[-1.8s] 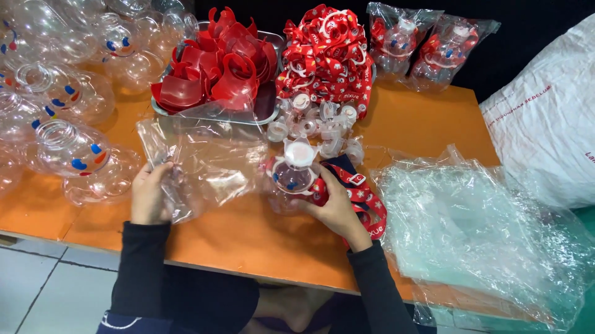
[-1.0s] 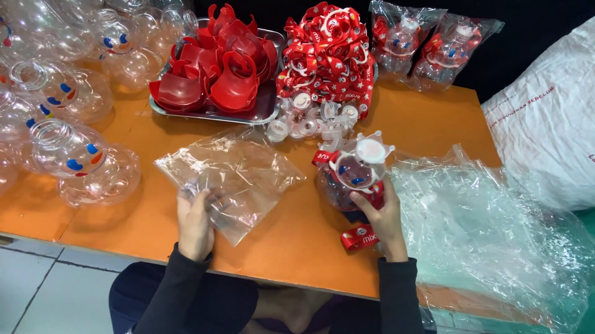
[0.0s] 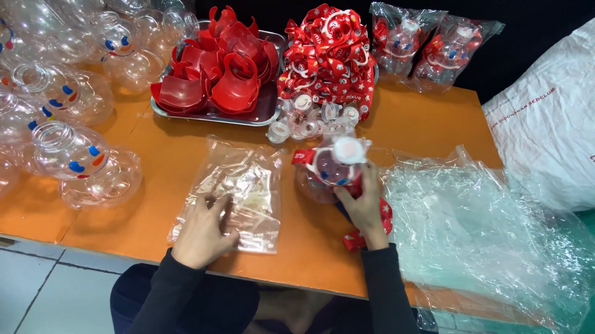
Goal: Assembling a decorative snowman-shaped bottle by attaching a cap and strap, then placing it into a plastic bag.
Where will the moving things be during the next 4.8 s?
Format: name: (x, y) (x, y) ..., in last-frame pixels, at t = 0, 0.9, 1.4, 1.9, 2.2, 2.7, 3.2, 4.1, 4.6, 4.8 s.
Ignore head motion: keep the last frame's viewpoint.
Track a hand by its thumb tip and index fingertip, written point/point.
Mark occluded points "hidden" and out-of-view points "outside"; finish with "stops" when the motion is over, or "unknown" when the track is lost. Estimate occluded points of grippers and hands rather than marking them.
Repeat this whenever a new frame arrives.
clear snowman bottle with white cap and red strap: (329, 171) (318, 169) (313, 163) (313, 163) (313, 163) (313, 163) (313, 163) (313, 163) (313, 163) (318, 159)
clear plastic bag: (234, 195) (225, 201) (231, 197) (232, 193) (232, 204) (227, 204) (236, 198) (221, 201) stops
left hand: (236, 234)/(230, 196) (260, 202)/(251, 199) (254, 206)/(257, 189) (260, 210)/(263, 188) (256, 233)/(257, 204) (245, 200)/(233, 179) (233, 198)/(221, 169) (256, 218)/(247, 181) (284, 224)/(273, 194) (284, 224)/(274, 193)
right hand: (337, 189)/(352, 157) (331, 184)/(352, 156) (333, 202)/(348, 182) (249, 209)/(265, 200) (252, 208)/(271, 219) (271, 207)/(272, 213) (319, 212)/(317, 221) (324, 213)/(336, 192) (299, 162)/(316, 103) (307, 155)/(331, 112)

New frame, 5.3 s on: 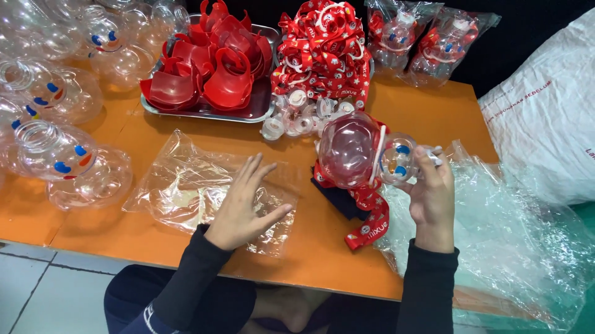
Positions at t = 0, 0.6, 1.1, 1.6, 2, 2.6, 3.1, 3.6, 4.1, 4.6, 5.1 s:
clear snowman bottle with white cap and red strap: (370, 153) (337, 175) (318, 164) (308, 171) (322, 166) (300, 169) (279, 153) (256, 144) (251, 142) (248, 142) (257, 146)
left hand: (292, 210)/(276, 164) (325, 232)/(323, 157) (333, 234)/(337, 183) (346, 210)/(339, 180) (323, 194)/(324, 166) (321, 191)/(321, 161) (310, 187)/(304, 158) (290, 168)/(288, 153) (287, 164)/(282, 151) (283, 157)/(275, 140) (282, 161)/(285, 146)
right hand: (422, 146)/(418, 144) (391, 172)/(369, 169) (372, 178)/(347, 164) (362, 188)/(335, 189) (372, 186)/(350, 173) (353, 179)/(335, 178) (330, 214)/(334, 182) (350, 200)/(349, 205) (344, 224)/(339, 211) (379, 213)/(368, 195) (404, 187)/(401, 175)

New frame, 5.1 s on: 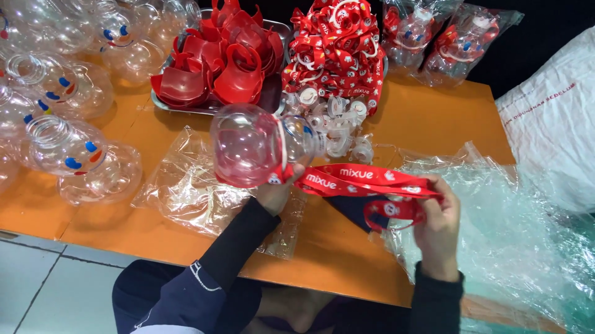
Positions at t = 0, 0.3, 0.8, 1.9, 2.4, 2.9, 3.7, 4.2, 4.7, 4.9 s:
clear snowman bottle with white cap and red strap: (266, 146) (284, 153) (285, 156) (289, 159) (301, 166) (322, 185) (349, 179) (355, 181) (342, 186) (336, 189)
left hand: (291, 162)/(294, 147) (300, 170)/(297, 153) (320, 180)/(308, 158) (301, 190)/(313, 168) (307, 181)/(324, 171) (343, 205)/(347, 178) (332, 199)/(311, 147) (320, 207)/(287, 139) (290, 211)/(285, 203) (292, 211)/(288, 203)
right hand: (417, 193)/(415, 181) (410, 180)/(406, 176) (296, 202)/(319, 156) (318, 194)/(314, 193) (338, 203)/(347, 171) (394, 188)/(344, 166) (403, 178)/(382, 162) (405, 175)/(385, 164) (389, 174)/(372, 166) (382, 171)/(363, 165)

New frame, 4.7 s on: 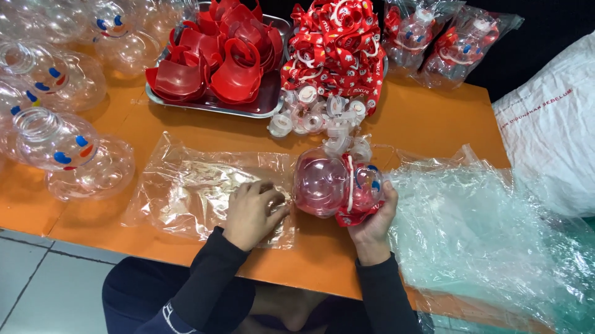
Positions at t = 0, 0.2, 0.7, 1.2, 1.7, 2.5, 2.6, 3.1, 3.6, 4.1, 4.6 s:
clear plastic bag: (212, 195) (220, 196) (220, 194) (228, 186) (236, 168) (254, 176) (255, 176) (254, 186) (263, 187) (263, 189) (261, 192)
left hand: (287, 209)/(282, 201) (289, 209)/(285, 201) (288, 197)/(284, 196) (286, 179)/(283, 177) (303, 205)/(300, 169) (303, 215)/(318, 162) (310, 216)/(318, 163) (315, 223)/(316, 164) (321, 214)/(324, 149) (326, 226)/(330, 142) (323, 226)/(325, 151)
right hand: (388, 174)/(371, 166) (381, 172)/(362, 164) (390, 174)/(370, 165) (391, 177)/(374, 167) (389, 182)/(374, 172) (389, 191)/(380, 176) (389, 191)/(382, 176) (379, 197)/(382, 176) (383, 199)/(389, 177) (386, 203)/(393, 179) (385, 209)/(392, 182)

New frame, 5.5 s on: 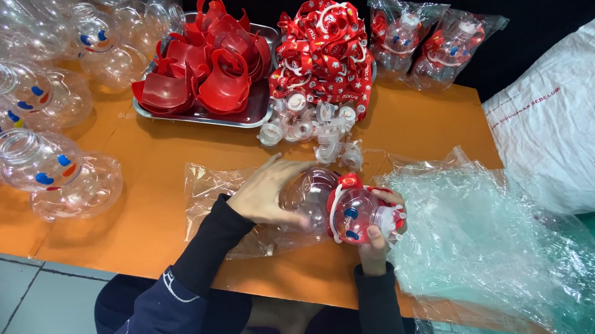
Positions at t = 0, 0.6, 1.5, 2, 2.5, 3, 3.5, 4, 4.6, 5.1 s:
clear snowman bottle with white cap and red strap: (344, 208) (344, 204) (343, 205) (344, 205) (343, 209) (330, 218) (336, 213) (331, 216) (331, 215) (335, 210)
clear plastic bag: (255, 210) (252, 203) (252, 208) (259, 209) (260, 213) (253, 213) (254, 209) (255, 202) (257, 204) (251, 188)
left hand: (310, 232)/(316, 166) (306, 167)/(317, 167) (311, 168)/(318, 167) (313, 168)/(292, 188) (316, 169)/(317, 177) (318, 160)/(316, 194) (308, 149)/(307, 175) (321, 167)/(298, 200) (314, 179)/(322, 179) (323, 175)/(330, 155)
right hand: (371, 225)/(385, 197) (374, 221)/(383, 190) (373, 222)/(378, 191) (379, 221)/(381, 188) (385, 218)/(380, 185) (366, 227)/(364, 191) (372, 221)/(369, 189) (364, 225)/(365, 192) (365, 225)/(366, 194) (366, 215)/(365, 186)

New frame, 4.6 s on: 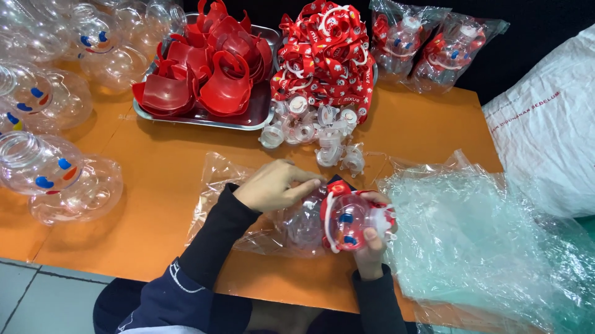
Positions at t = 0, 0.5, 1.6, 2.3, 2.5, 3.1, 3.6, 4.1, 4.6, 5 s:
clear snowman bottle with white cap and red strap: (333, 219) (337, 215) (339, 201) (309, 187) (306, 187) (301, 186) (294, 186) (292, 187) (296, 188) (289, 195)
clear plastic bag: (258, 208) (253, 192) (270, 172) (221, 151) (215, 146) (221, 150) (215, 146) (220, 158) (231, 157) (227, 182)
left hand: (316, 183)/(324, 183) (326, 179)/(332, 159) (291, 209)/(284, 207) (297, 189)/(271, 167) (298, 194)/(274, 174) (300, 188)/(291, 174) (281, 178)/(279, 165) (273, 187)/(276, 174) (293, 191)/(288, 177) (271, 208)/(261, 194)
right hand: (367, 229)/(368, 198) (368, 219)/(366, 190) (372, 217)/(380, 194) (358, 214)/(359, 171) (350, 205)/(333, 186) (339, 204)/(328, 190) (327, 207)/(319, 195) (324, 213)/(320, 190) (314, 227)/(312, 189) (322, 221)/(324, 187)

